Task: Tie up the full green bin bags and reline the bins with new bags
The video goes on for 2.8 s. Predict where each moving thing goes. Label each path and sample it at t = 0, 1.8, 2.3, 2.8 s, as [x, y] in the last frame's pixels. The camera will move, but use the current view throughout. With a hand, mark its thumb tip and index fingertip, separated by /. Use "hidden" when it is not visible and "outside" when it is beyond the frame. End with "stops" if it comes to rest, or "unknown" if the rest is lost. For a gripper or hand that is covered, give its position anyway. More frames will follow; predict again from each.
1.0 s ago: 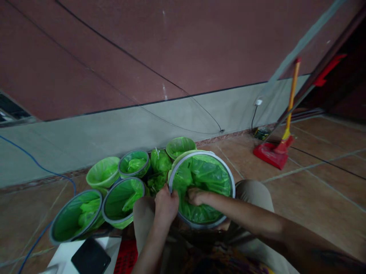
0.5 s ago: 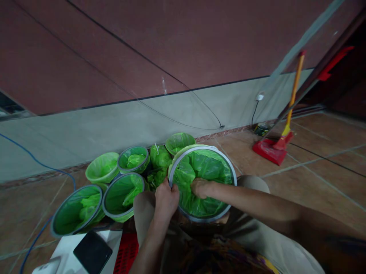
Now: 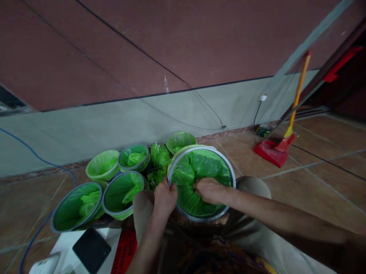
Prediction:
brown bin with green liner: [201, 185] [176, 198] [186, 182] [199, 183]
grey bin rim ring: [201, 183] [177, 197] [186, 182] [199, 182]
right hand: [196, 189]/[197, 190] [200, 175]/[200, 179] [209, 167]/[208, 169] [217, 163]/[215, 167]

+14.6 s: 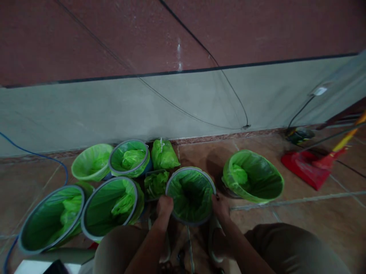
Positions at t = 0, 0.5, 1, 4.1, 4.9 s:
blue bin with green liner: hidden [189, 192] [183, 194] [187, 193] [185, 199]
grey bin rim ring: hidden [189, 192] [181, 193] [185, 193] [183, 198]

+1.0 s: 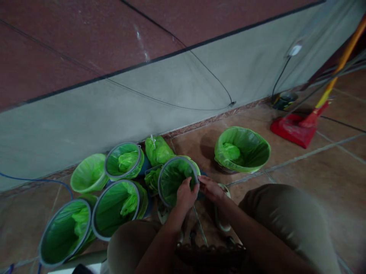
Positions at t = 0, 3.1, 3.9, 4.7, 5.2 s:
blue bin with green liner: [180, 182] [183, 180] [182, 186] [182, 193] [184, 190]
grey bin rim ring: [178, 182] [182, 180] [181, 186] [180, 193] [182, 190]
left hand: [197, 185]/[193, 179] [197, 191]/[198, 188] [188, 214]/[191, 207] [200, 196]/[200, 193] unknown

